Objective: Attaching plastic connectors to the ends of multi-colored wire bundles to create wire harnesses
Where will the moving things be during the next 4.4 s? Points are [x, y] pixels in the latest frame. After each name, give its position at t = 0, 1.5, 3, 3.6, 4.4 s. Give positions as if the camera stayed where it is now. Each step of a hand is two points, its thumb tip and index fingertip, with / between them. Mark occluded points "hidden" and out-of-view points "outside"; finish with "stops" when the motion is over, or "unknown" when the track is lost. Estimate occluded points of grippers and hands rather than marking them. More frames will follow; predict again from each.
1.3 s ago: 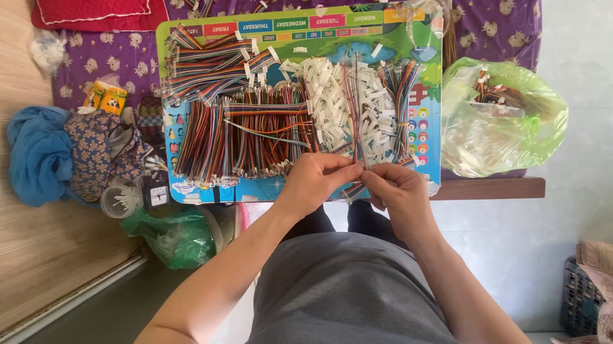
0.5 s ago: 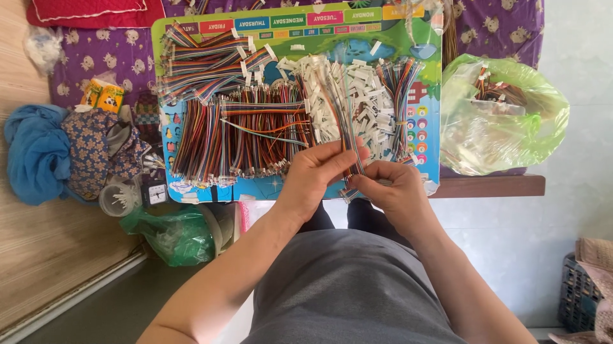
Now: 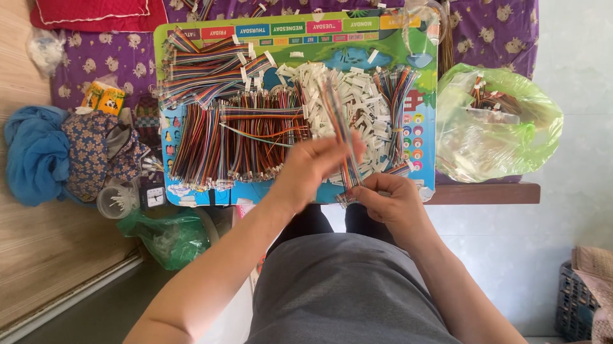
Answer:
multi-colored wire bundle: [341, 140] [343, 217] [342, 215] [334, 218] [328, 203]
left hand: [354, 144]/[366, 145] [388, 181]/[380, 190] [388, 179]/[377, 188] [371, 182]/[364, 187] [370, 169]/[372, 180]
right hand: [354, 192]/[359, 200] [371, 152]/[369, 163] [376, 143]/[352, 162] [354, 165]/[351, 171] [361, 148]/[353, 154]

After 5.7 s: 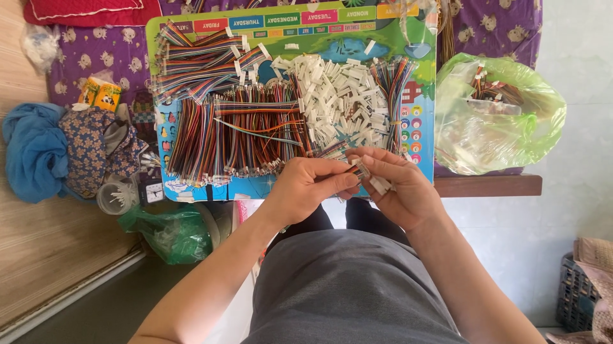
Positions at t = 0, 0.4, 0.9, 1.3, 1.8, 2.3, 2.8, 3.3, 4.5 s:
multi-colored wire bundle: [311, 191] [310, 190] [306, 193] [305, 193] [302, 193] [303, 193] [300, 195] [296, 196] [294, 206]
white plastic connector: [359, 163] [358, 170] [362, 176] [361, 176] [359, 177] [361, 179] [358, 180] [355, 181] [353, 191]
handful of white plastic connectors: [379, 183] [389, 196] [397, 193] [397, 192] [398, 195] [393, 197] [390, 200] [389, 200] [383, 193]
left hand: [356, 179]/[361, 179] [357, 187]/[362, 184] [351, 191]/[352, 191] [350, 189]/[349, 193] [346, 187]/[347, 189] [345, 192]/[342, 193] [346, 192]/[342, 194] [341, 195]/[339, 197] [340, 204]/[338, 207]
right hand: [364, 160]/[356, 150] [363, 177]/[355, 168] [370, 182]/[360, 170] [368, 183]/[358, 168] [363, 184]/[356, 168] [366, 185]/[358, 174] [364, 188]/[356, 183] [361, 189]/[354, 179] [359, 200]/[355, 187]

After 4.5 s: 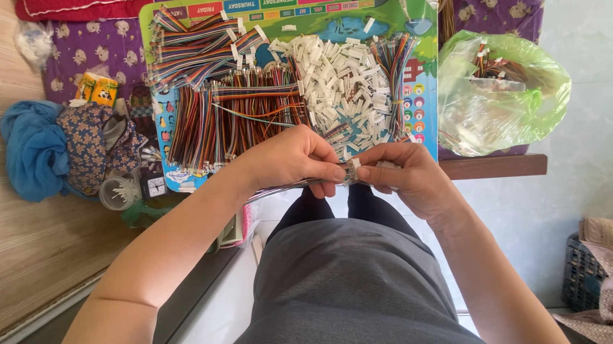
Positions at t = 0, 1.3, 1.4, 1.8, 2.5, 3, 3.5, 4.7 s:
multi-colored wire bundle: [296, 184] [301, 197] [302, 195] [303, 191] [302, 179] [300, 173] [300, 176] [299, 181]
white plastic connector: [355, 168] [360, 185] [358, 187] [360, 183] [353, 165] [352, 160] [352, 164] [349, 168]
handful of white plastic connectors: [387, 168] [390, 183] [390, 184] [391, 183] [387, 171] [385, 167] [384, 169] [380, 173]
left hand: [343, 180]/[341, 183] [348, 199]/[350, 199] [346, 199]/[348, 201] [350, 195]/[351, 200] [349, 178]/[348, 185] [342, 167]/[344, 179] [348, 169]/[345, 185] [339, 178]/[340, 194]
right hand: [362, 176]/[357, 164] [368, 193]/[361, 184] [366, 194]/[359, 186] [367, 188]/[360, 181] [358, 176]/[356, 169] [355, 170]/[356, 162] [353, 171]/[354, 163] [350, 176]/[348, 168]

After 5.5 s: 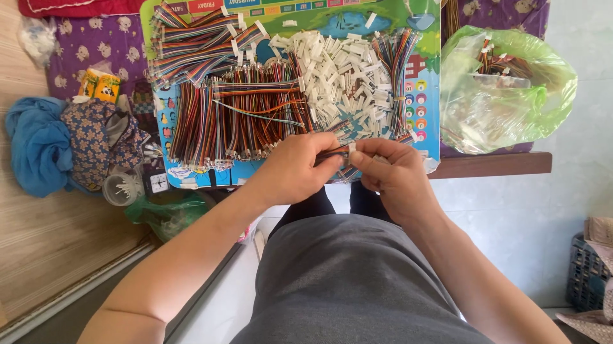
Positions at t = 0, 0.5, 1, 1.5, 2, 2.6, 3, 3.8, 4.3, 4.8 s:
multi-colored wire bundle: [302, 170] [298, 171] [300, 173] [304, 173] [301, 176] [292, 182] [285, 181] [243, 88] [211, 42] [211, 42]
white plastic connector: [351, 151] [351, 156] [350, 158] [354, 155] [348, 155] [340, 158] [332, 159] [297, 74] [260, 35] [260, 35]
handful of white plastic connectors: [380, 161] [385, 183] [382, 185] [384, 181] [381, 181] [373, 185] [365, 185] [363, 181] [376, 170] [350, 184]
left hand: [340, 158]/[334, 166] [333, 163]/[333, 170] [338, 163]/[336, 170] [336, 141]/[339, 143] [331, 152]/[329, 158] [327, 157]/[325, 161] [324, 156]/[323, 160] [262, 91]/[263, 84] [235, 102]/[234, 92] [295, 159]/[288, 154]
right hand: [349, 156]/[350, 150] [351, 162]/[347, 157] [350, 164]/[346, 158] [357, 160]/[351, 154] [353, 161]/[346, 151] [342, 165]/[339, 156] [333, 164]/[330, 156] [352, 147]/[346, 149] [366, 139]/[358, 139] [329, 160]/[323, 167]

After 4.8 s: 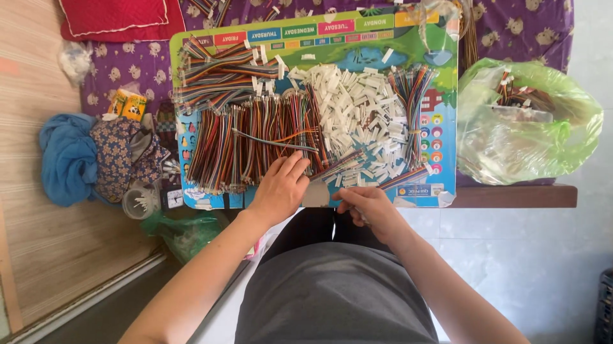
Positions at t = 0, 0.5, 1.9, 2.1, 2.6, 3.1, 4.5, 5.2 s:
multi-colored wire bundle: [332, 169] [346, 165] [318, 149] [307, 174] [337, 221] [334, 228] [333, 213] [335, 205]
handful of white plastic connectors: [362, 216] hidden hidden hidden hidden hidden [388, 186] [386, 180]
left hand: [307, 187]/[300, 182] [321, 176]/[329, 184] [340, 183]/[346, 174] [297, 149]/[307, 148] [358, 199]/[355, 210] [357, 205]/[355, 211] [356, 192]/[355, 205] [358, 185]/[354, 198]
right hand: [341, 191]/[335, 197] [320, 207]/[327, 226] [340, 207]/[344, 224] [342, 224]/[345, 239] [364, 172]/[350, 178] [344, 175]/[339, 192] [362, 164]/[355, 171] [363, 156]/[359, 165]

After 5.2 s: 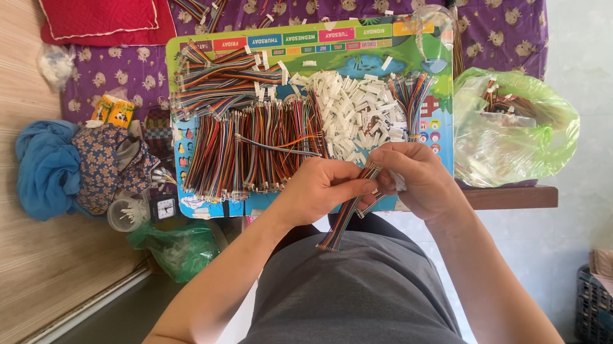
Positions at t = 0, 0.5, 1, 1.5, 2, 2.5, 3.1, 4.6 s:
multi-colored wire bundle: [349, 207] [347, 206] [349, 208] [348, 210] [342, 208] [349, 215] [335, 204] [325, 215]
handful of white plastic connectors: [397, 181] [400, 181] [397, 182] [396, 185] [398, 186] hidden hidden [378, 203]
left hand: [375, 186]/[371, 199] [372, 184]/[371, 193] [375, 190]/[375, 196] [373, 191]/[373, 195] [367, 184]/[367, 190] [373, 190]/[372, 193] [370, 177]/[374, 186] [355, 211]/[360, 214]
right hand: [374, 158]/[370, 167] [375, 153]/[375, 171] [376, 161]/[374, 169] [374, 161]/[375, 174] [378, 157]/[370, 172] [356, 165]/[357, 185] [367, 154]/[363, 167] [367, 189]/[354, 174]

